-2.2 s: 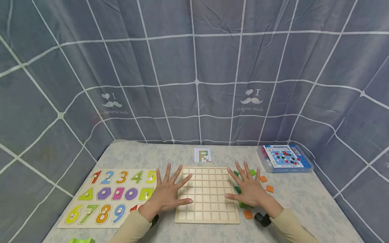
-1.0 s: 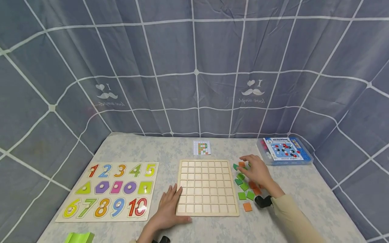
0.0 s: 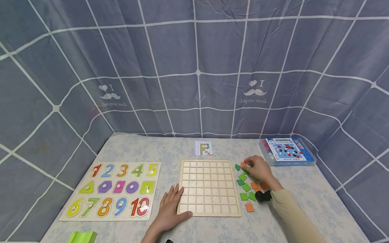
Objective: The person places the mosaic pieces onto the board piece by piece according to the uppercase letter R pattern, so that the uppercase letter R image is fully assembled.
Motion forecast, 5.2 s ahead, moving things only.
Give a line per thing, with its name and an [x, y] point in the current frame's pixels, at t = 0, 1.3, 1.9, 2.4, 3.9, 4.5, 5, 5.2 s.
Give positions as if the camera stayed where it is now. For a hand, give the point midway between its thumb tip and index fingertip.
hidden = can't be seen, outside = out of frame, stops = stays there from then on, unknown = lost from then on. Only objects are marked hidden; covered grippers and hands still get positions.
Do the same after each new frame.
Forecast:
orange square tile: [244, 165] [243, 165] [244, 165] [234, 162] [200, 169] stops
right hand: [242, 165] [241, 166] [243, 165] [232, 162] [197, 168] stops

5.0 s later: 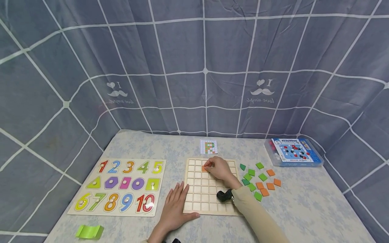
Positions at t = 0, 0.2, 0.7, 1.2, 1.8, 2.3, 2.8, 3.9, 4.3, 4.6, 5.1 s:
right hand: [203, 168] [203, 168] [205, 165] [222, 157] [244, 155] [251, 157] [253, 161] [257, 165] stops

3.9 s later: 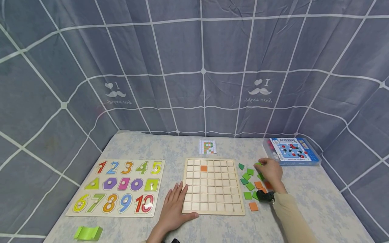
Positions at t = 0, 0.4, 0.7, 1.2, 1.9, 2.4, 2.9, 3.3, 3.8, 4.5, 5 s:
light green square tile: [258, 165] [259, 165] [258, 164] [258, 164] [247, 158] [228, 156] [213, 164] [210, 167] stops
right hand: [256, 164] [256, 165] [257, 165] [256, 164] [245, 158] [225, 156] [210, 164] [207, 167] stops

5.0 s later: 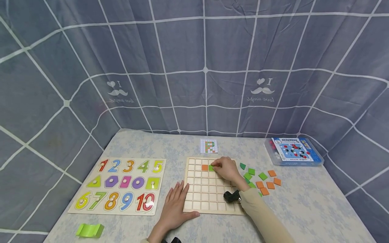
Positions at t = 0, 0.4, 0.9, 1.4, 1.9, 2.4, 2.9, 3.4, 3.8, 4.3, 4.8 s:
right hand: [210, 167] [210, 167] [218, 164] [240, 159] [259, 160] [267, 165] [271, 172] [271, 173] [270, 174] [271, 172] [267, 169]

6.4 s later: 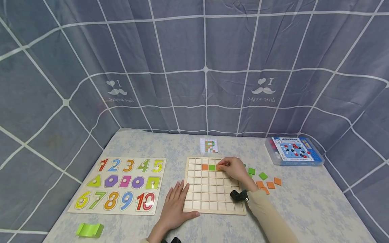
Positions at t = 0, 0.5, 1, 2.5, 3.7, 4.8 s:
right hand: [216, 167] [216, 167] [216, 167] [239, 162] stops

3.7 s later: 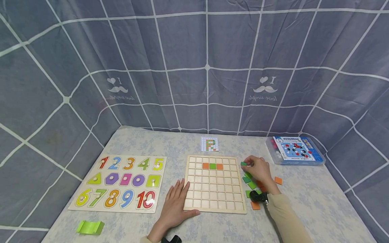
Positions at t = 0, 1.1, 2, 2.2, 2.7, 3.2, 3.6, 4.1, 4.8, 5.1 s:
dark green cut-corner tile: [244, 164] [243, 163] [228, 162] [227, 163] [226, 164] stops
right hand: [242, 165] [241, 163] [223, 165] [222, 166] [222, 166] [221, 168] [222, 168] [225, 166] [249, 162] [252, 166]

